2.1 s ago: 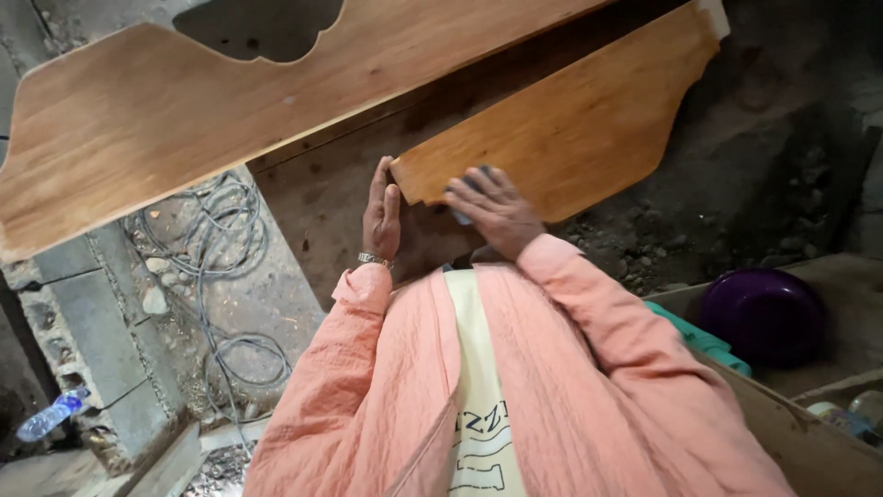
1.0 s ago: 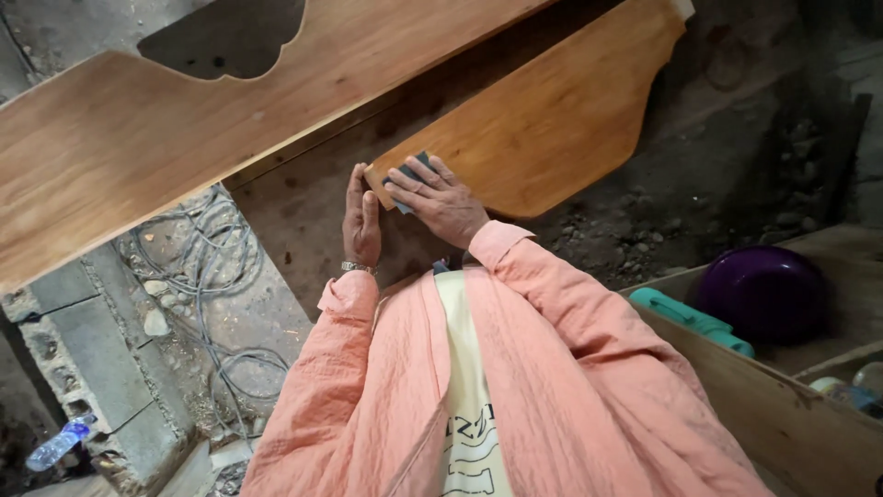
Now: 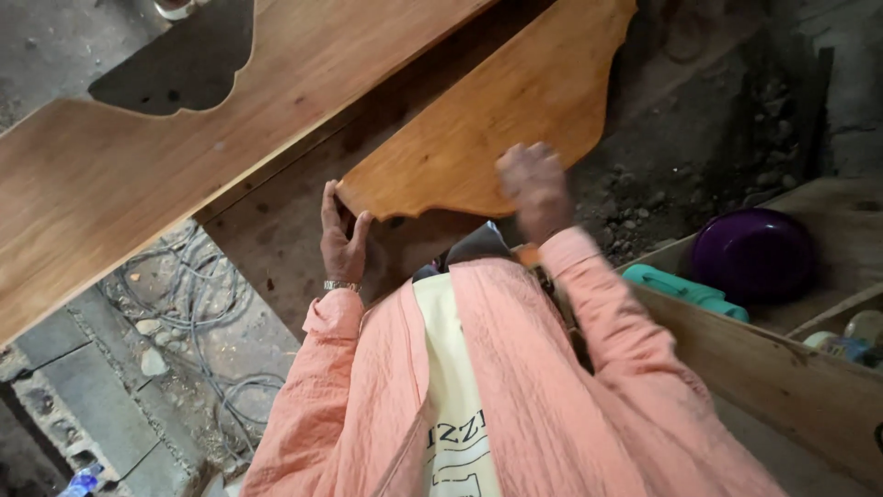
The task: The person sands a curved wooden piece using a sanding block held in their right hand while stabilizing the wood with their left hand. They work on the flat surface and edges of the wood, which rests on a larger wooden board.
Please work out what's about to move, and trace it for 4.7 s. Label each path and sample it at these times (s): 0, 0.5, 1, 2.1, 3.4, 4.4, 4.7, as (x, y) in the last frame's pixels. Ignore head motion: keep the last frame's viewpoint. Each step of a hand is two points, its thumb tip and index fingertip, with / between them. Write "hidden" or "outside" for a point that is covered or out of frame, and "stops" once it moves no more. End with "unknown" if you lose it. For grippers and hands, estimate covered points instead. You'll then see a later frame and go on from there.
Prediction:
dark gray sanding block: (526, 166) (541, 172) (530, 192) (441, 181) (509, 79) (574, 94) (575, 113)
left hand: (368, 211)/(328, 182) (372, 212)/(334, 185) (370, 211)/(330, 183) (369, 209)/(330, 183) (359, 207)/(326, 184) (450, 176)/(407, 149) (451, 173)/(404, 148)
right hand: (519, 177)/(508, 167) (538, 175)/(529, 169) (533, 217)/(516, 201) (446, 189)/(425, 168) (500, 106)/(476, 78) (568, 117)/(541, 104) (576, 141)/(556, 121)

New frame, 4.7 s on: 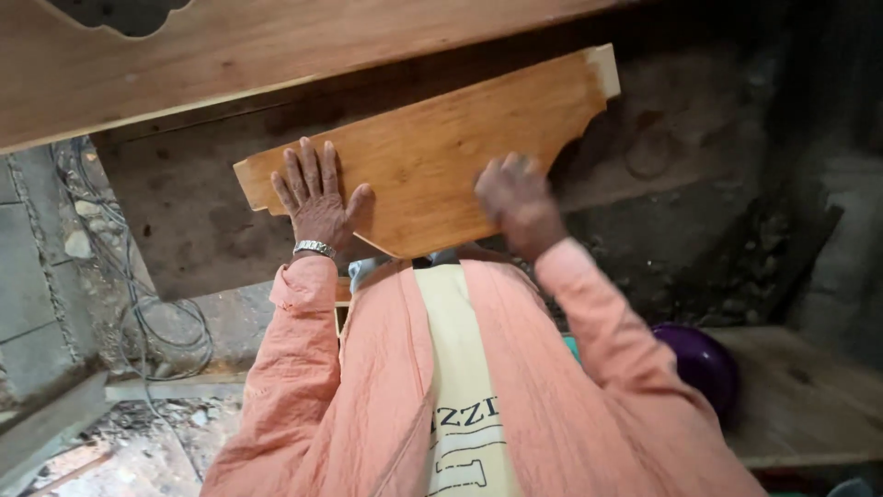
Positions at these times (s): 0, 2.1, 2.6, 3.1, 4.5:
dark gray sanding block: (502, 181) (460, 180) (465, 122) (547, 68) (441, 120)
right hand: (495, 208)/(480, 181) (472, 185)/(456, 161) (467, 134)/(464, 105) (556, 74)/(545, 52) (445, 136)/(430, 108)

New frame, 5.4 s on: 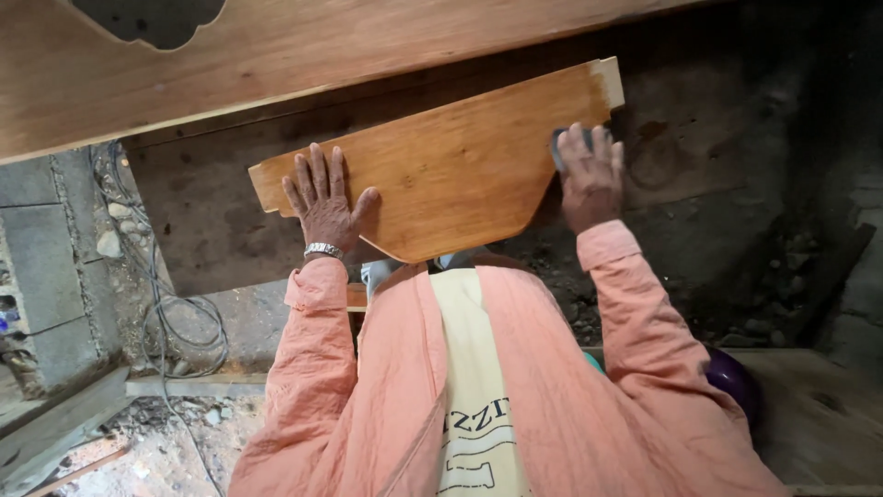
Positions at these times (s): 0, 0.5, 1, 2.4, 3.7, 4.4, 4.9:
dark gray sanding block: (574, 146) (576, 151) (542, 184) (559, 163) (447, 223) (469, 212) (426, 230)
right hand: (573, 165)/(565, 132) (576, 169)/(566, 137) (544, 200)/(527, 172) (570, 176)/(547, 149) (451, 222)/(441, 217) (462, 217)/(441, 216) (426, 238)/(418, 231)

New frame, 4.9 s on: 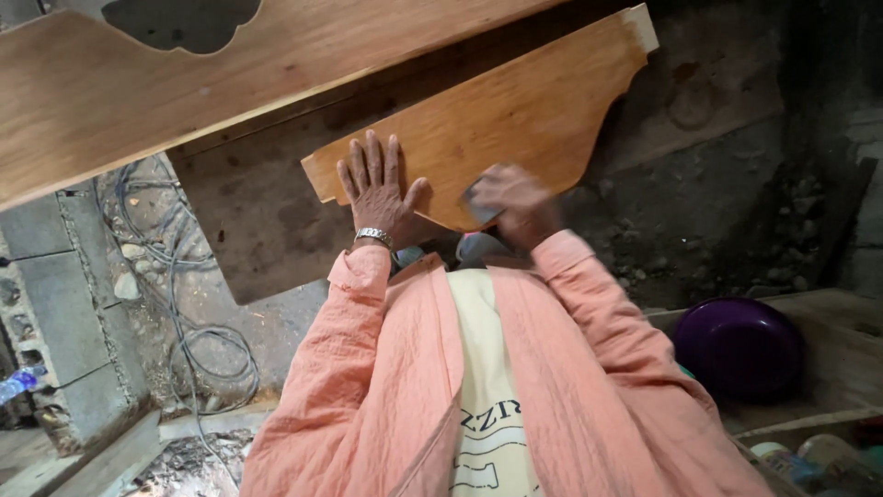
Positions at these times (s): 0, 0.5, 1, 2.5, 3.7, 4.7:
dark gray sanding block: (484, 197) (472, 216) (493, 221) (552, 147) (576, 113) (525, 138)
left hand: (425, 183)/(394, 139) (426, 183)/(394, 140) (427, 182)/(394, 140) (405, 190)/(376, 149) (400, 195)/(371, 155) (399, 193)/(367, 154)
right hand: (486, 205)/(477, 200) (495, 221)/(466, 220) (513, 222)/(485, 227) (557, 160)/(540, 151) (589, 115)/(556, 114) (545, 145)/(518, 141)

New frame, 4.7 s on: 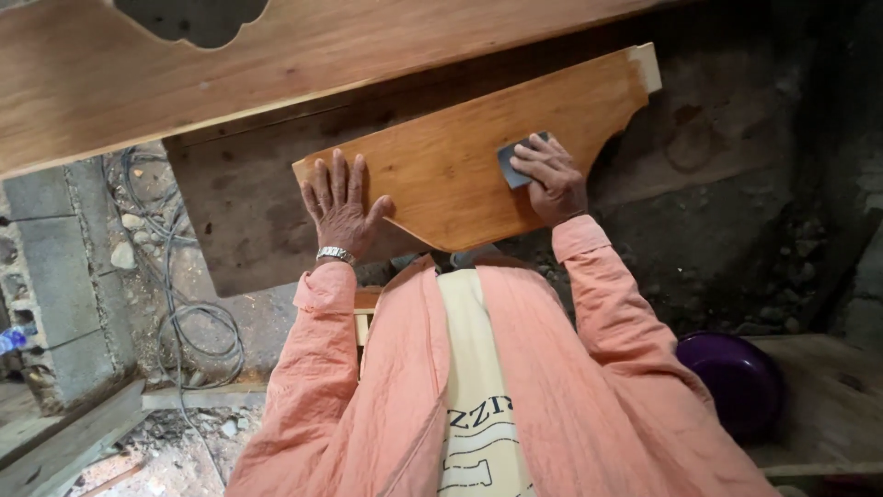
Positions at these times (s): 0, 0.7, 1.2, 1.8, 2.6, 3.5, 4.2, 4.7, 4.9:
dark gray sanding block: (521, 160) (577, 130) (552, 132) (571, 104) (627, 56) (537, 108) (611, 57) (554, 107) (632, 68)
right hand: (541, 169)/(514, 162) (594, 129)/(569, 123) (573, 127)/(547, 130) (597, 105)/(568, 105) (638, 74)/(616, 61) (566, 110)/(539, 105) (631, 76)/(619, 56) (579, 107)/(548, 115) (647, 88)/(620, 74)

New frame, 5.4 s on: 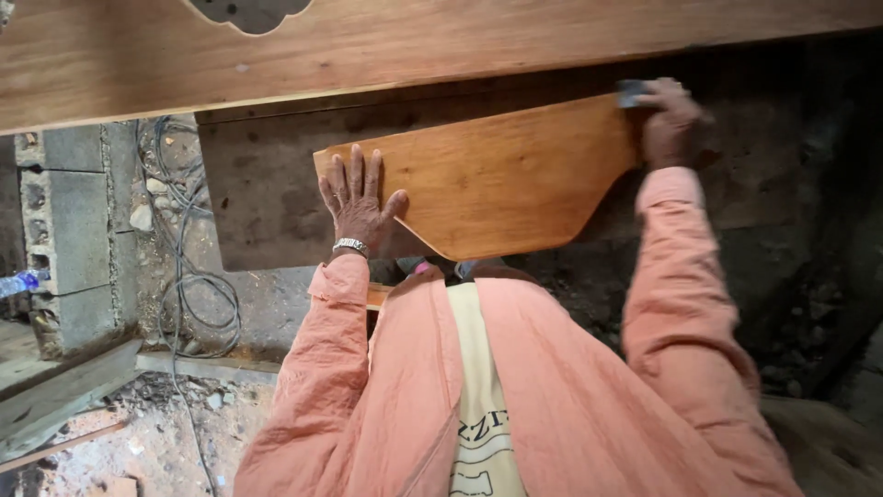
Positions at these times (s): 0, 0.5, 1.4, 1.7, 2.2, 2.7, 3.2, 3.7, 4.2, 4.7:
dark gray sanding block: (636, 94) (583, 144) (638, 131) (489, 195) (571, 161) (604, 134) (531, 161) (494, 161) (338, 168) (593, 108)
left hand: (402, 195)/(377, 154) (404, 196)/(377, 157) (406, 198)/(378, 157) (409, 196)/(382, 156) (389, 200)/(359, 160) (388, 198)/(355, 161) (385, 198)/(355, 159) (385, 199)/(352, 158) (369, 219)/(313, 171) (363, 220)/(315, 171)
right hand: (655, 110)/(630, 97) (593, 168)/(581, 150) (668, 134)/(644, 129) (511, 188)/(492, 190) (606, 168)/(599, 151) (633, 152)/(636, 143) (541, 167)/(528, 165) (508, 170)/(493, 165) (358, 176)/(337, 166) (597, 115)/(582, 108)

